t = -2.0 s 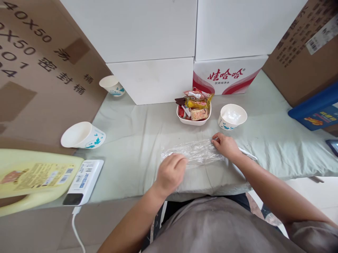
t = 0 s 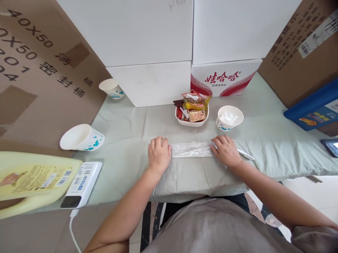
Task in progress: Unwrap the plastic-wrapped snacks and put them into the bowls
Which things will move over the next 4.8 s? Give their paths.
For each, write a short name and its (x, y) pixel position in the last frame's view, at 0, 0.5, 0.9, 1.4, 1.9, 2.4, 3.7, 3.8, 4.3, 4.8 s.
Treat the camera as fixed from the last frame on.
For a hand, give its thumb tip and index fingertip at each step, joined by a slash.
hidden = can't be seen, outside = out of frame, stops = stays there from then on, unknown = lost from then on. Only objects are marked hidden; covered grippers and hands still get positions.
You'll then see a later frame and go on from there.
clear plastic wrap sheet: (191, 150) (189, 151) (202, 168) (193, 156) (188, 149) (190, 148) (189, 156) (189, 153) (186, 150) (187, 149)
left hand: (170, 146)/(169, 142) (183, 160)/(180, 148) (195, 167)/(195, 153) (187, 152)/(190, 141) (179, 143)/(177, 134) (190, 160)/(194, 147) (184, 148)/(185, 140) (178, 144)/(179, 136) (177, 141)/(178, 135) (181, 142)/(182, 141)
right hand: (210, 146)/(212, 142) (207, 177)/(203, 154) (222, 191)/(211, 190) (195, 155)/(190, 156) (188, 139)/(187, 138) (189, 137)/(188, 138) (192, 158)/(189, 160) (188, 149)/(186, 148) (184, 139)/(184, 134) (193, 148)/(187, 137)

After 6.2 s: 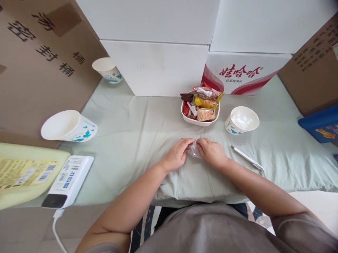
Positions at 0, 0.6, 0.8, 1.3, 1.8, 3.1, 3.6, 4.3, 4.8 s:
clear plastic wrap sheet: (194, 149) (195, 151) (190, 149) (242, 117) hidden hidden hidden hidden hidden
white paper bowl with teal pattern: (242, 121) (242, 121) (242, 121) (242, 121) (244, 116) (286, 66) stops
white dish filled with snacks: (201, 107) (201, 107) (201, 107) (201, 107) (201, 107) (200, 108) (246, 111) (284, 93) (277, 87)
left hand: (184, 151)/(196, 141) (192, 154)/(190, 157) (190, 155)/(190, 152) (187, 150)/(189, 147) (186, 151)/(189, 148) (185, 147)/(188, 147) (186, 147)/(188, 147) (185, 147)/(188, 147) (189, 150)/(190, 147)
right hand: (199, 146)/(198, 146) (198, 145)/(197, 143) (194, 155)/(189, 148) (241, 119)/(238, 120) (239, 125)/(239, 124) (212, 125)/(212, 118) (256, 126)/(257, 123) (275, 105)/(280, 102) (243, 110)/(244, 110)

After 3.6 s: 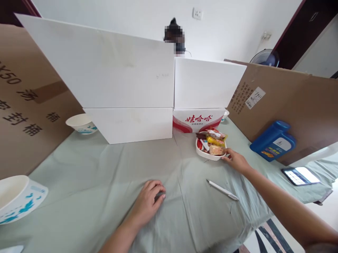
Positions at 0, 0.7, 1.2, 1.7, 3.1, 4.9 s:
white dish filled with snacks: (211, 145) (233, 128) (230, 123) stops
clear plastic bowl: hidden hidden (82, 113) (82, 113) (84, 125) (92, 165)
bunch of plastic-wrapped snacks: hidden hidden (80, 107) (80, 107) (81, 120) (90, 154)
left hand: (163, 193)/(165, 193) (162, 193)/(165, 193) (167, 196)/(167, 192) (141, 182)/(145, 177) (99, 134)/(98, 130) (176, 148)/(173, 137)
right hand: (222, 157)/(223, 153) (232, 137)/(235, 134) (211, 143)/(213, 142) (153, 175)/(152, 164) (151, 175)/(149, 166) unknown

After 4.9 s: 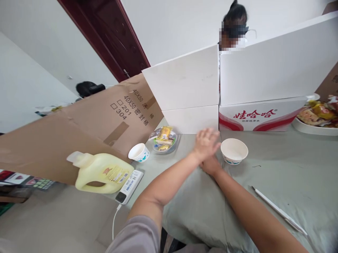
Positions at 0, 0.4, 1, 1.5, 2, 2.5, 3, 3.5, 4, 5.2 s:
clear plastic bowl: (164, 143) (166, 144) (178, 162) (175, 172) (165, 165) (177, 152) (183, 148) (196, 145) (212, 143) (212, 141)
bunch of plastic-wrapped snacks: (164, 137) (166, 138) (178, 156) (176, 166) (156, 165) (166, 165) (157, 169) (160, 167) stops
blue snack packet: hidden hidden hidden hidden hidden hidden (178, 154) (178, 150) (178, 150) (214, 170)
white pen-shaped cutter: (279, 210) (279, 210) (279, 210) (279, 210) (279, 210) hidden hidden hidden hidden (268, 197)
left hand: (218, 143)/(216, 133) (167, 130)/(160, 127) (174, 151)/(169, 146) (175, 170)/(171, 151) (153, 172)/(146, 155) (163, 169)/(153, 161) (182, 169)/(180, 154) (187, 162)/(187, 152) (187, 161)/(186, 150) (203, 170)/(208, 168)

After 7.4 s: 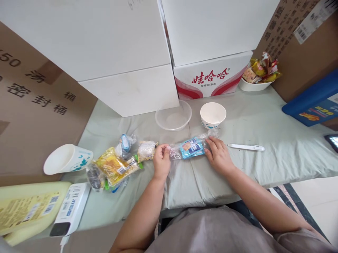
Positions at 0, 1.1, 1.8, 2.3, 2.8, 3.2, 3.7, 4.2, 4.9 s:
blue snack packet: (192, 148) (194, 161) (191, 165) (189, 166) (200, 165) (201, 174) (171, 113) (176, 120) (176, 120)
clear plastic wrap sheet: (193, 148) (204, 157) (190, 171) (192, 164) (199, 166) (197, 166) (193, 166) (193, 166) (203, 174)
left hand: (168, 147)/(169, 147) (192, 172)/(194, 174) (171, 147)/(172, 147) (183, 154)/(185, 153) (201, 171)/(196, 150) (201, 181)/(199, 168) (178, 112)/(165, 109) (197, 148)/(197, 145) (184, 197)/(188, 200)
right hand: (206, 149)/(204, 141) (208, 165)/(205, 166) (205, 169)/(201, 169) (193, 163)/(192, 159) (219, 175)/(228, 175) (210, 160)/(203, 152) (209, 160)/(203, 152) (209, 160)/(203, 152) (235, 195)/(229, 187)

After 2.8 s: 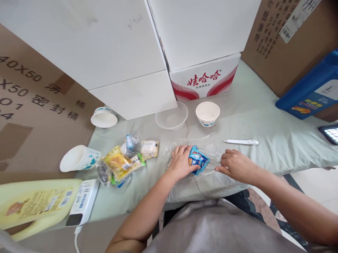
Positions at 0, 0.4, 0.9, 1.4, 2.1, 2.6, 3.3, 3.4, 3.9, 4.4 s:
blue snack packet: (198, 160) (198, 168) (168, 113) (173, 119) stops
clear plastic wrap sheet: (194, 159) (193, 160) (189, 161) (189, 161) (199, 167) (196, 159) stops
left hand: (198, 165)/(193, 146) (198, 174)/(195, 163) (174, 112)/(162, 110) (192, 144)/(192, 141) (181, 189)/(185, 191) (171, 157)/(171, 158) (178, 157)/(178, 152) (191, 165)/(192, 156) (193, 174)/(191, 154) (168, 178)/(173, 178)
right hand: (213, 167)/(223, 168) (206, 155)/(200, 148) (205, 155)/(200, 148) (205, 155)/(200, 148) (229, 186)/(224, 179) (220, 154)/(218, 148) (216, 150)/(215, 143) (217, 149)/(216, 142) (201, 167)/(199, 150) (227, 170)/(222, 168)

